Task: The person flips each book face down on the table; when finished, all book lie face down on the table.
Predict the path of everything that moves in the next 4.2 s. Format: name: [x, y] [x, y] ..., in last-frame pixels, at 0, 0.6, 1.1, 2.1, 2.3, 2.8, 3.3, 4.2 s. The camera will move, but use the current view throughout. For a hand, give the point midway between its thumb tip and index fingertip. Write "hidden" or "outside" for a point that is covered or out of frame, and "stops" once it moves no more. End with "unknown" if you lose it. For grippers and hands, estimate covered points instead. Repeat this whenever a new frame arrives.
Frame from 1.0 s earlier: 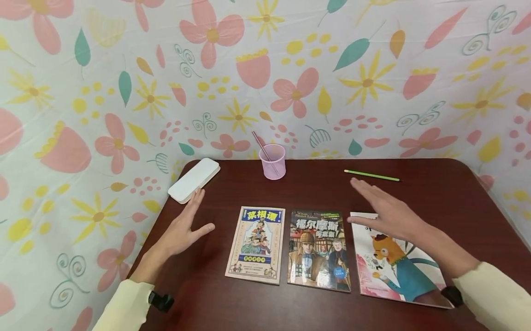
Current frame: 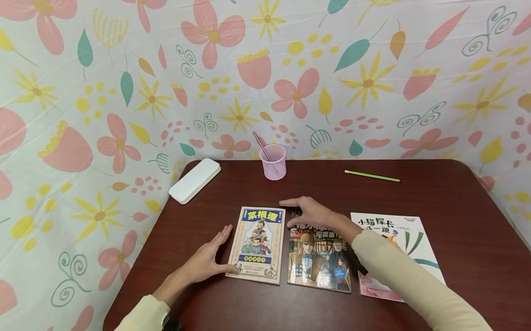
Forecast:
beige book with blue and yellow title: [257, 244] [257, 244] [257, 242] [257, 240] [258, 239] [257, 237] [258, 233] [252, 206]
left hand: [244, 246] [248, 252] [248, 253] [246, 250] [246, 250] [247, 251] [246, 256] [227, 226]
right hand: [292, 214] [289, 215] [287, 215] [288, 214] [288, 214] [288, 213] [289, 208] [296, 189]

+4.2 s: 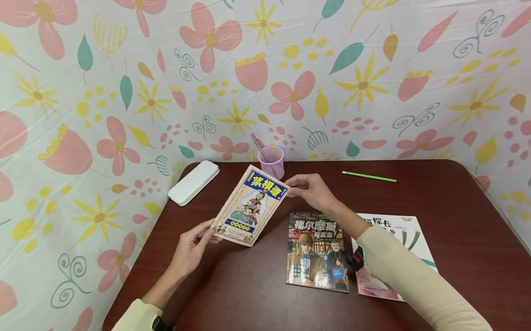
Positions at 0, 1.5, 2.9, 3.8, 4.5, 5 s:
beige book with blue and yellow title: [250, 207] [262, 224] [261, 230] stops
left hand: [226, 226] [235, 240] [245, 262] [240, 227] stops
right hand: [294, 190] [290, 197] [287, 197] [289, 207] [300, 226] [301, 225]

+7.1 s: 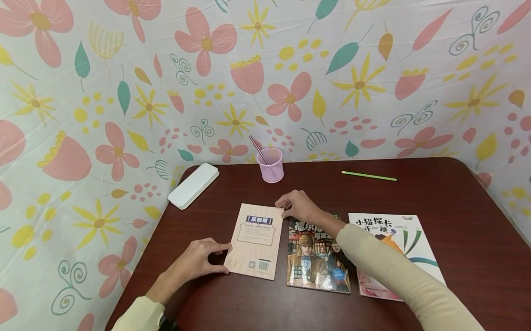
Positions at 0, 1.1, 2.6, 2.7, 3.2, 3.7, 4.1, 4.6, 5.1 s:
left hand: [239, 259] [235, 241] [298, 253] [300, 257] stops
right hand: [287, 211] [291, 204] [339, 220] [339, 221] [341, 221] [340, 221] [340, 221] [341, 219] [344, 217]

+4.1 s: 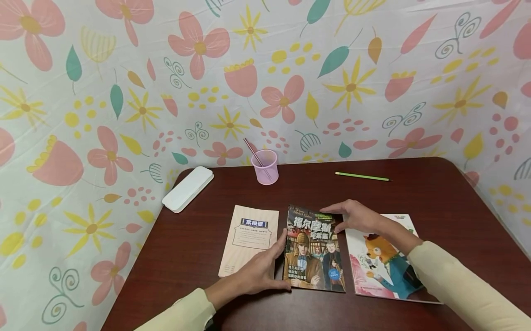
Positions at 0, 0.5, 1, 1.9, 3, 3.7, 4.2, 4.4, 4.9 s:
dark Sherlock Holmes book: [314, 248] [313, 246] [315, 241] [304, 209] [305, 204] [308, 227] [306, 230] stops
left hand: [297, 258] [295, 257] [297, 258] [280, 230] [271, 229] [277, 248] [285, 262] [287, 264] [289, 266]
right hand: [335, 221] [335, 219] [338, 217] [343, 189] [343, 175] [332, 195] [330, 198] stops

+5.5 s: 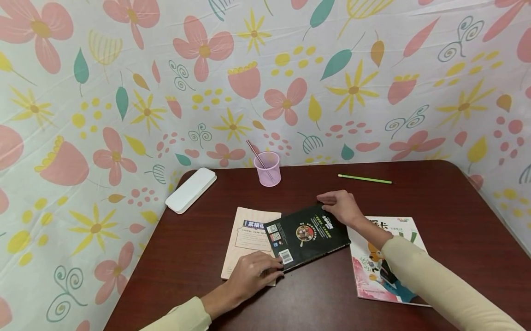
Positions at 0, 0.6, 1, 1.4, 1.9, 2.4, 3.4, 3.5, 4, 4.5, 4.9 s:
dark Sherlock Holmes book: [307, 235] [308, 236] [308, 236] [308, 236] [307, 237] [305, 237] [306, 244] [307, 245] [310, 247] stops
left hand: [292, 270] [285, 232] [282, 226] [280, 229] [284, 232] [282, 234] [286, 258] [288, 262] [294, 270] stops
right hand: [329, 202] [330, 200] [338, 221] [344, 231] [347, 235] [348, 232] [340, 215] stops

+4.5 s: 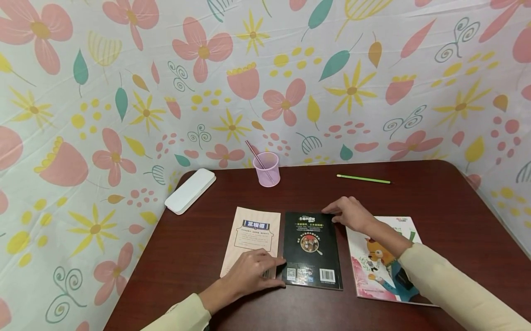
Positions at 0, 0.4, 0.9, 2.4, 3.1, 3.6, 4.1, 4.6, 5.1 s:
white picture book with orange cat: [392, 258] [392, 258] [392, 258] [392, 258] [392, 258] [393, 257] [395, 254] [394, 252] [386, 236]
left hand: [295, 273] [295, 273] [292, 260] [363, 266] [367, 271] [369, 266] [372, 262] [371, 268] [366, 258]
right hand: [336, 214] [336, 214] [340, 211] [409, 218] [408, 223] [408, 222] [409, 222] [409, 219] [414, 204]

